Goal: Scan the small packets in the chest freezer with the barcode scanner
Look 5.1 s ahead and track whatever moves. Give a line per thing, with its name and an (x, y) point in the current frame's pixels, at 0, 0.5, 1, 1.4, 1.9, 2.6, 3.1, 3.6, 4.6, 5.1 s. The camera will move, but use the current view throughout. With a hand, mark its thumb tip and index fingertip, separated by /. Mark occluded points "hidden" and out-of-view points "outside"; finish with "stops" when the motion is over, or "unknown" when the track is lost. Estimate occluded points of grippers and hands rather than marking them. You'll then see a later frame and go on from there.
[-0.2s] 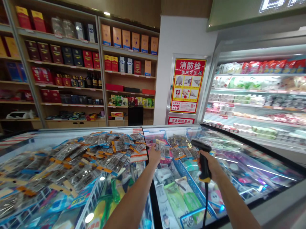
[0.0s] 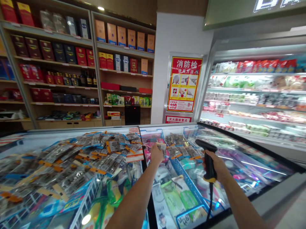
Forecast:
black and yellow barcode scanner: (209, 160) (219, 161) (193, 159) (189, 166) (168, 173) (169, 177) (179, 173) (197, 158) (208, 165) (186, 169)
small snack packet with tan edges: (162, 150) (171, 148) hidden hidden hidden hidden hidden hidden hidden hidden
small snack packet with orange edges: hidden hidden (136, 152) (143, 158) (133, 149) (134, 148) (134, 147) (157, 149) (169, 155) (169, 155)
left hand: (160, 151)/(160, 145) (174, 151)/(172, 143) (144, 153)/(145, 152) (145, 157)/(140, 156) (133, 144)/(132, 144) (134, 145)/(132, 143) (133, 144)/(132, 143) (154, 148)/(152, 144) (135, 143)/(131, 138) (132, 146)/(129, 138)
right hand: (205, 151)/(204, 154) (214, 152)/(212, 153) (189, 151)/(187, 153) (185, 155)/(183, 158) (164, 162)/(161, 167) (164, 166)/(161, 170) (174, 162)/(172, 168) (194, 150)/(192, 152) (207, 159)/(204, 158) (184, 160)/(180, 161)

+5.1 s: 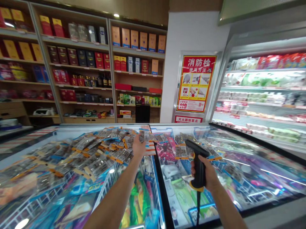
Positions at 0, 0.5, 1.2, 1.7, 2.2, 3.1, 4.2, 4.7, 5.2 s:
black and yellow barcode scanner: (199, 165) (185, 169) (183, 172) (182, 174) (183, 177) (184, 170) (181, 171) (178, 171) (184, 176)
right hand: (197, 156)/(192, 157) (181, 159)/(178, 166) (177, 161)/(175, 164) (177, 164)/(175, 167) (177, 166)/(175, 170) (176, 157)/(177, 164) (171, 157)/(174, 165) (170, 156)/(170, 165) (175, 158)/(174, 166)

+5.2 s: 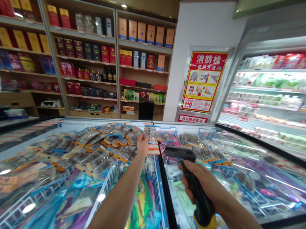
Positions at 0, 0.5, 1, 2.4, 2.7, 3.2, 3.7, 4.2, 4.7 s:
black and yellow barcode scanner: (194, 183) (216, 167) (248, 169) (192, 165) (183, 172) (184, 175) (186, 174) (208, 163) (239, 168)
small snack packet with blue edges: (150, 135) (155, 137) (185, 147) hidden hidden hidden hidden hidden hidden
small snack packet with blue edges: hidden hidden hidden (154, 135) (150, 135) (152, 135) (157, 136) (161, 138) (189, 145)
left hand: (148, 136)/(147, 133) (156, 137)/(156, 134) (187, 148)/(186, 142) (153, 136)/(153, 137) stops
right hand: (184, 161)/(182, 170) (207, 154)/(209, 162) (237, 158)/(239, 164) (188, 151)/(187, 160) (178, 159)/(176, 165) (179, 160)/(176, 165) (181, 159)/(177, 166) (200, 152)/(202, 161) (230, 158)/(232, 165)

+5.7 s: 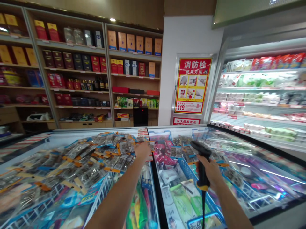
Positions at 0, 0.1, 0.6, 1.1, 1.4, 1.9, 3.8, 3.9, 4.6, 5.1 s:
black and yellow barcode scanner: (202, 165) (197, 165) (178, 174) (173, 180) (174, 181) (175, 182) (238, 171) (239, 172) (200, 172) (184, 172)
small snack packet with orange edges: (150, 147) (150, 147) (143, 141) (144, 142) (143, 142) (143, 142) (178, 151) (179, 152) hidden hidden
small snack packet with orange edges: hidden hidden hidden hidden hidden hidden hidden hidden (126, 143) (145, 144)
left hand: (150, 146)/(148, 147) (150, 145)/(147, 143) (143, 143)/(143, 141) (143, 143)/(141, 142) (143, 143)/(142, 142) (143, 144)/(141, 141) (177, 153)/(177, 146) (178, 155)/(179, 148) (130, 149)/(130, 143) (143, 144)/(141, 145)
right hand: (197, 155)/(199, 163) (191, 155)/(193, 162) (173, 163)/(174, 170) (168, 166)/(166, 174) (169, 166)/(167, 172) (170, 166)/(167, 174) (228, 161)/(232, 167) (229, 161)/(233, 168) (193, 161)/(196, 170) (179, 161)/(179, 169)

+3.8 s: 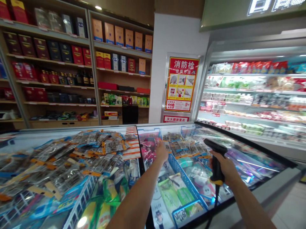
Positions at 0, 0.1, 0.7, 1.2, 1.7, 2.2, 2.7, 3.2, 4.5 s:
black and yellow barcode scanner: (217, 161) (217, 162) (184, 164) (169, 166) (159, 177) (173, 169) (203, 162) (209, 164) (157, 163)
small snack packet with orange edges: hidden hidden (111, 141) (132, 141) (132, 144) (134, 143) (158, 146) (164, 148) hidden
left hand: (165, 149)/(165, 142) (166, 150)/(167, 143) (115, 147)/(116, 141) (130, 141)/(128, 142) (129, 143)/(130, 141) (132, 144)/(132, 141) (159, 148)/(160, 143) (163, 150)/(159, 143) unknown
right hand: (209, 152)/(212, 158) (210, 153)/(213, 159) (178, 154)/(180, 162) (165, 155)/(165, 163) (153, 166)/(153, 172) (168, 158)/(167, 163) (199, 153)/(199, 157) (204, 155)/(203, 159) (154, 153)/(152, 164)

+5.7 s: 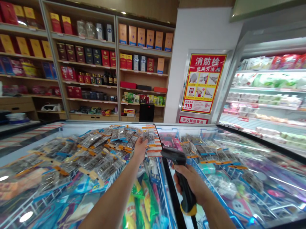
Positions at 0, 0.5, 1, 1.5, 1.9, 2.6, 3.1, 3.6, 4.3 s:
black and yellow barcode scanner: (182, 179) (218, 163) (247, 173) (233, 170) (204, 168) (183, 169) (183, 183) (184, 184) (199, 173)
small snack packet with orange edges: (150, 138) (162, 143) (180, 145) (177, 150) (177, 150) hidden hidden hidden hidden
small snack packet with blue edges: hidden hidden hidden hidden (133, 157) (152, 146) (150, 140) (151, 142) (153, 140)
left hand: (149, 139)/(146, 137) (160, 144)/(158, 140) (181, 151)/(179, 143) (166, 147)/(163, 138) (135, 155)/(134, 153) (150, 145)/(151, 144) (150, 141)/(149, 137) (150, 141)/(149, 137) (153, 142)/(153, 137)
right hand: (175, 165)/(175, 174) (210, 153)/(212, 161) (239, 161)/(241, 167) (225, 159)/(228, 166) (198, 156)/(200, 164) (179, 158)/(178, 169) (177, 165)/(175, 171) (179, 165)/(176, 172) (193, 159)/(193, 167)

